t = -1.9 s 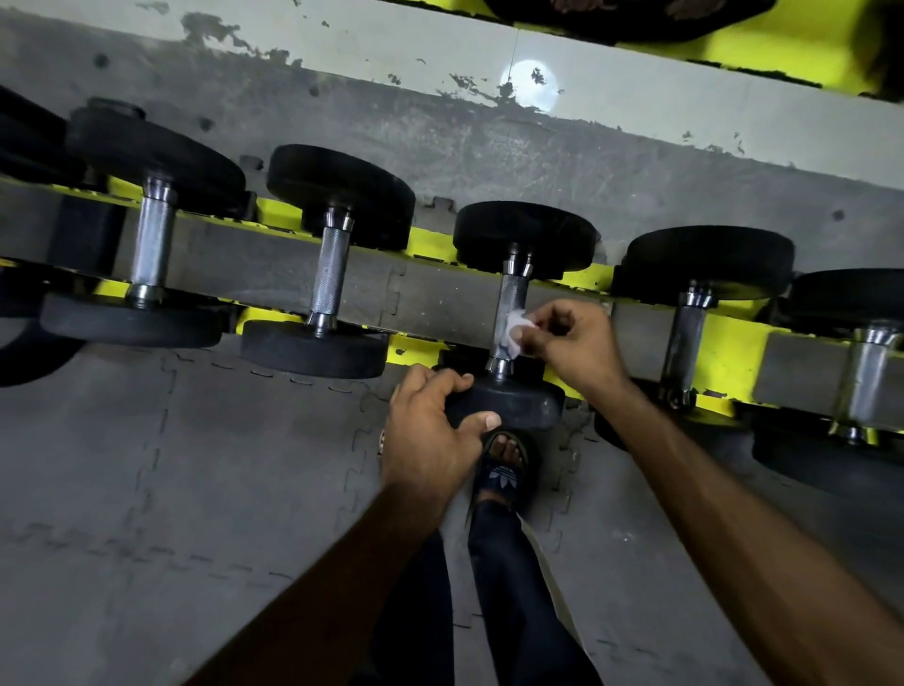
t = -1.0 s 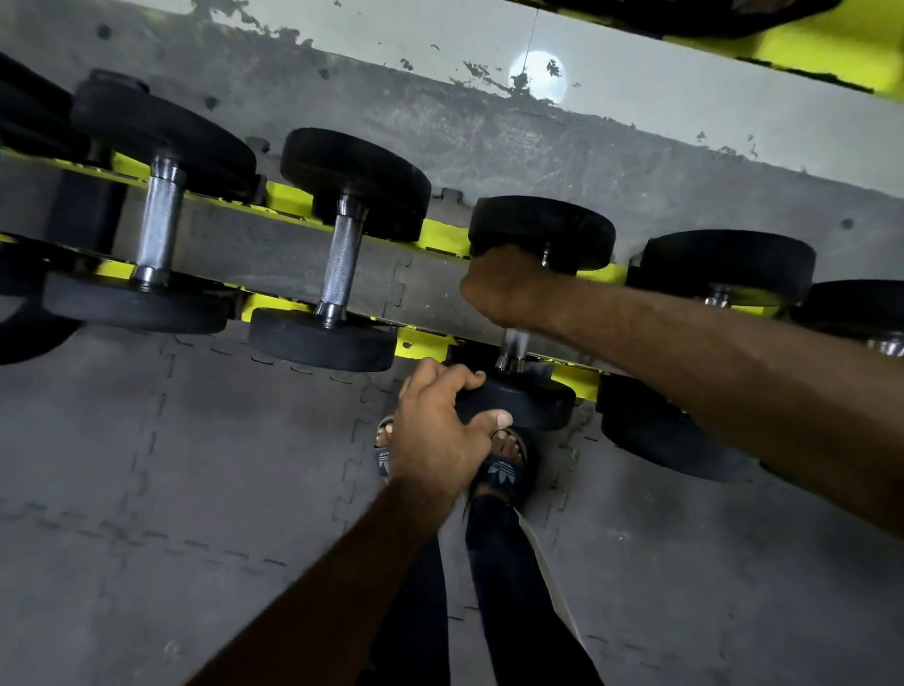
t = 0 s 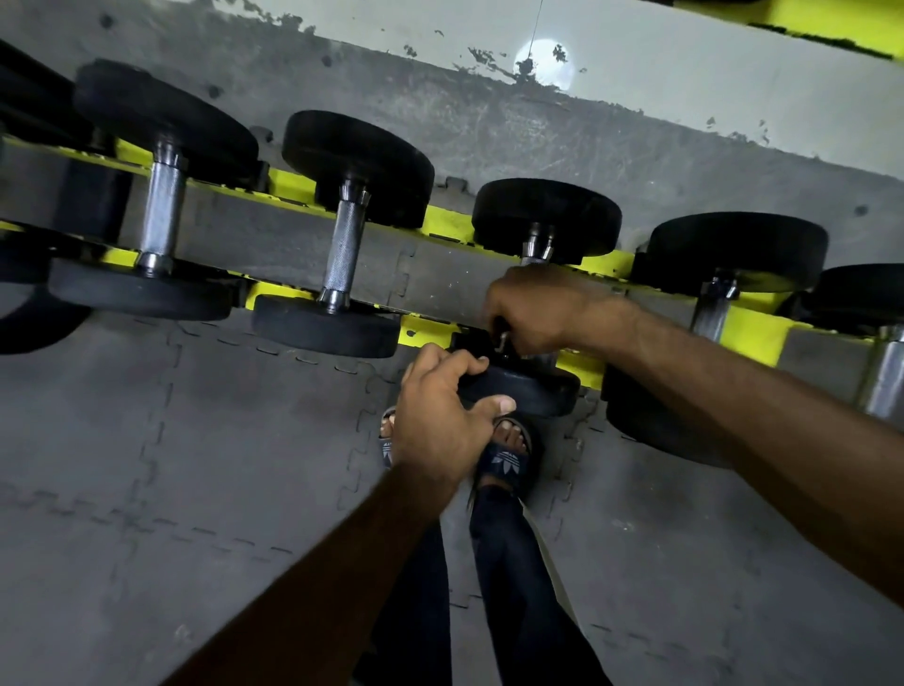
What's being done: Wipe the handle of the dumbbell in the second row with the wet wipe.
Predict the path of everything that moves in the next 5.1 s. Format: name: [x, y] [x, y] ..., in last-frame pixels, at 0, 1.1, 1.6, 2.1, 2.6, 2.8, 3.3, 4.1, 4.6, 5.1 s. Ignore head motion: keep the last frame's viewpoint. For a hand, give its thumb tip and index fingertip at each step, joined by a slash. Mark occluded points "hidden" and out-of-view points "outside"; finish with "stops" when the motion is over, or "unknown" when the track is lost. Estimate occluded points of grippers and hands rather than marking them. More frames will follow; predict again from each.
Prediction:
white wet wipe: hidden [517, 256] [513, 247] [496, 343] [529, 354] [538, 334] [550, 351] [724, 402] [741, 382] hidden
left hand: [511, 396]/[488, 363] [512, 397]/[488, 364] [512, 397]/[488, 364] [511, 398]/[488, 364] [508, 396]/[486, 363] [508, 397]/[484, 363] [513, 394]/[485, 355] [737, 405]/[711, 379] [726, 403]/[690, 376] [721, 430]/[669, 400]
right hand: [513, 335]/[497, 332] [549, 274]/[525, 258] [529, 293]/[522, 284] [506, 348]/[492, 342] [555, 361]/[544, 357] [541, 342]/[535, 328] [561, 361]/[551, 347] [726, 400]/[722, 382] [742, 382]/[739, 367] [684, 377]/[666, 373]

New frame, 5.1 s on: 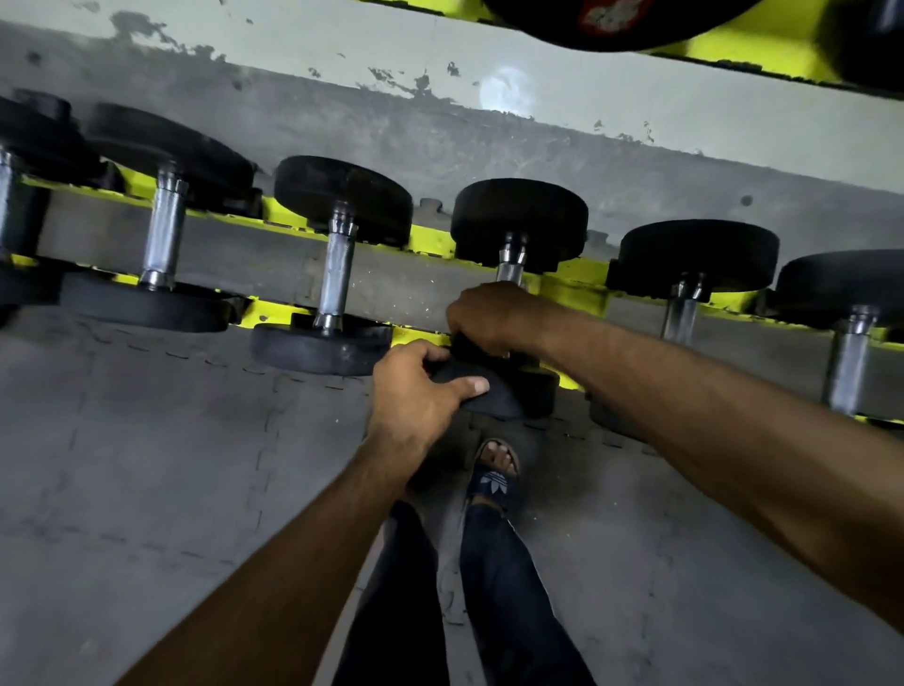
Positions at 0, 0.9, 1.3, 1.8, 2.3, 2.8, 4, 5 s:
white wet wipe: hidden hidden [511, 291] [507, 312] [504, 334] [523, 285] hidden [527, 285]
right hand: [478, 337]/[469, 336] [524, 354]/[512, 346] [517, 296]/[512, 287] [487, 344]/[476, 344] [506, 325]/[502, 319] [517, 292]/[526, 279] [514, 289]/[506, 291] [526, 293]/[529, 280]

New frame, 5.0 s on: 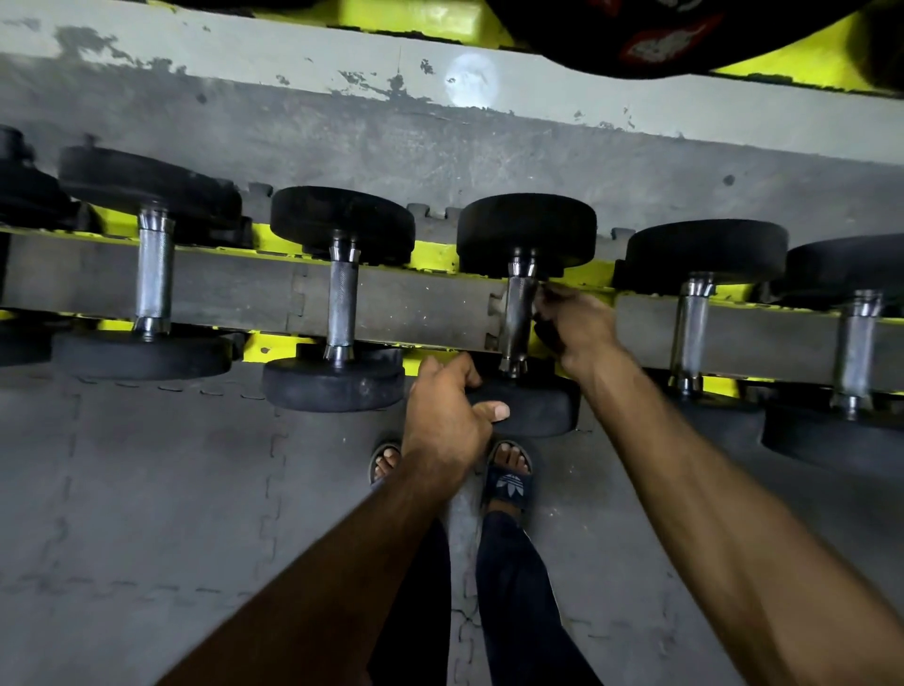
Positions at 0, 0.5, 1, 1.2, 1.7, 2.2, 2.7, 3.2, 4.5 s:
white wet wipe: [538, 297] [540, 278] [536, 277] [508, 265] [502, 287] [496, 308] hidden hidden [537, 308]
right hand: [538, 305]/[540, 292] [538, 279]/[537, 275] [534, 278]/[540, 269] [519, 286]/[509, 267] [509, 293]/[503, 291] [522, 315]/[511, 316] [492, 331]/[483, 330] [484, 352]/[484, 345] [534, 312]/[544, 304]

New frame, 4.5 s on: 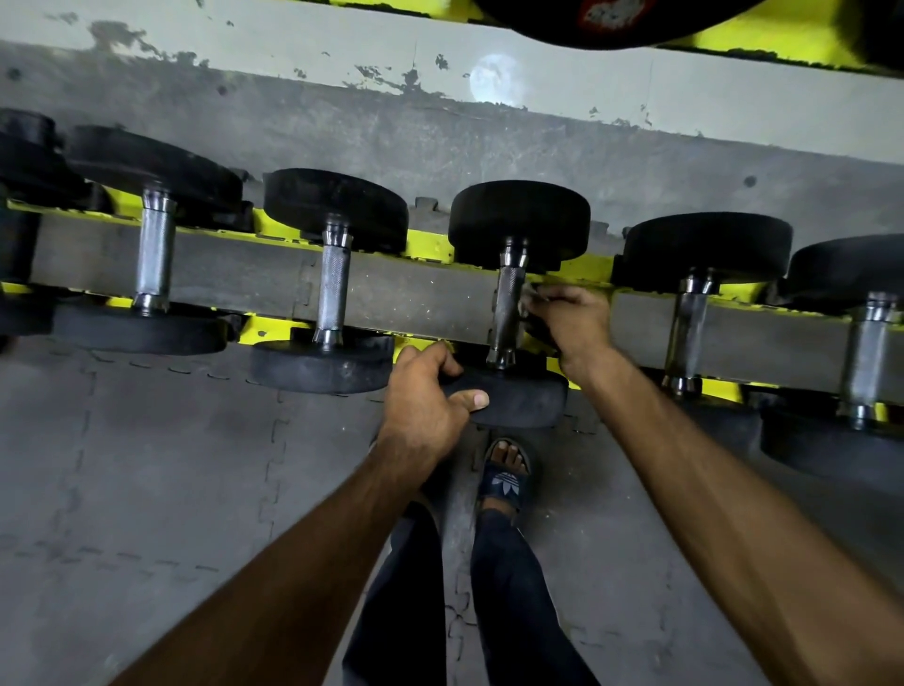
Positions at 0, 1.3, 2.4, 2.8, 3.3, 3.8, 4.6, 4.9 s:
white wet wipe: [527, 298] [522, 279] [502, 257] [509, 285] [519, 318] [527, 349] outside hidden
left hand: [484, 393]/[461, 378] [485, 393]/[458, 377] [484, 391]/[458, 378] [484, 392]/[458, 379] [482, 392]/[459, 379] [482, 393]/[458, 379] outside unknown
right hand: [524, 303]/[534, 295] [520, 282]/[518, 275] [511, 286]/[496, 275] [485, 331]/[475, 331] [531, 356]/[524, 353] [535, 351]/[524, 333] outside unknown

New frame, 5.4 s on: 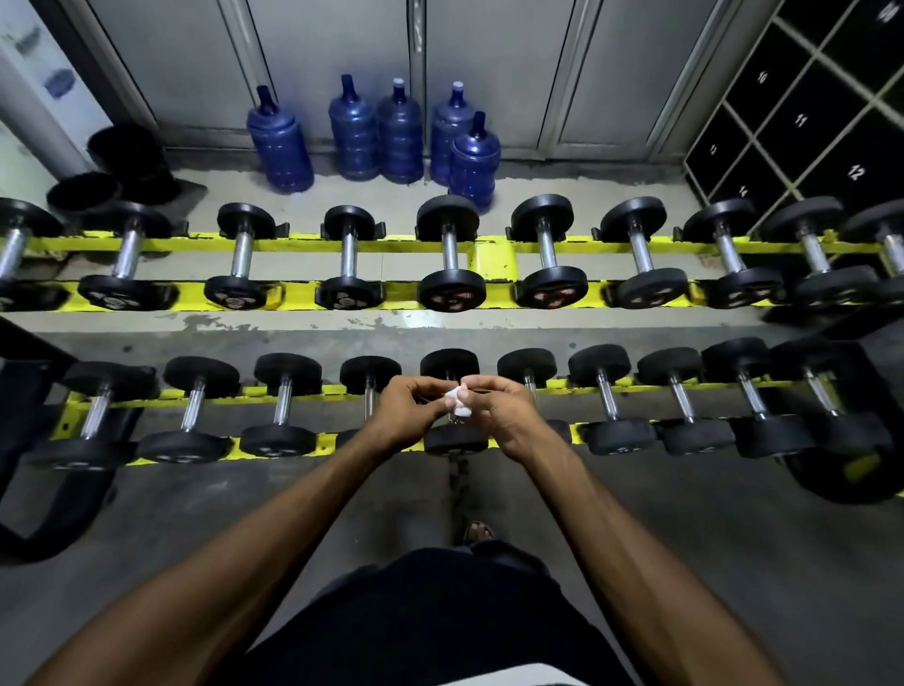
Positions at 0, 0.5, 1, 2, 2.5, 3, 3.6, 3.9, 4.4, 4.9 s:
white wet wipe: [459, 400] [454, 383] [465, 380] [587, 356] [559, 401] [533, 422] [539, 418] [535, 413] [527, 409] [526, 405]
left hand: [453, 403]/[457, 386] [453, 382]/[459, 374] [454, 382]/[458, 374] [558, 362]/[556, 358] [545, 414]/[531, 414] [552, 429]/[506, 432] [552, 427]/[507, 430] [553, 433]/[525, 419] [542, 440]/[534, 425] [544, 438]/[535, 425]
right hand: [458, 396]/[460, 388] [463, 383]/[461, 380] [469, 381]/[470, 375] [587, 357]/[584, 351] [558, 405]/[557, 399] [533, 421]/[536, 425] [546, 417]/[544, 417] [536, 412]/[537, 412] [531, 409]/[536, 409] [531, 405]/[533, 405]

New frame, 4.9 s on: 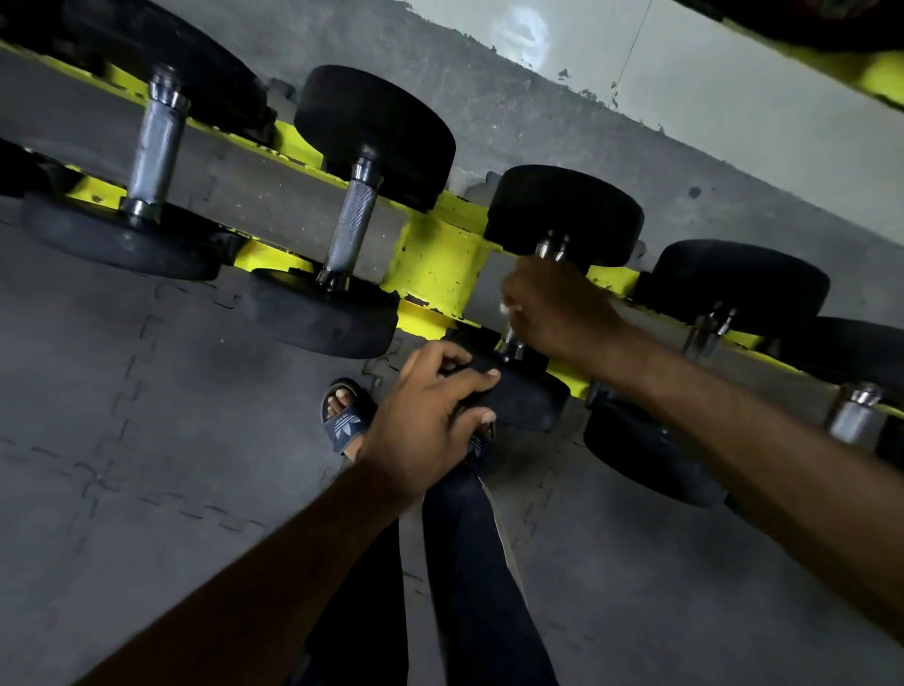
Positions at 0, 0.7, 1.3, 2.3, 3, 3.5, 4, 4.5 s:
white wet wipe: [504, 308] [551, 286] [532, 346] [529, 248] [543, 251] [554, 253] [503, 315] hidden
right hand: [516, 312]/[519, 316] [550, 288]/[556, 279] [528, 361]/[538, 344] [542, 284]/[526, 270] [550, 279]/[540, 261] [557, 281]/[543, 267] [528, 337]/[521, 333] [536, 276]/[530, 279]

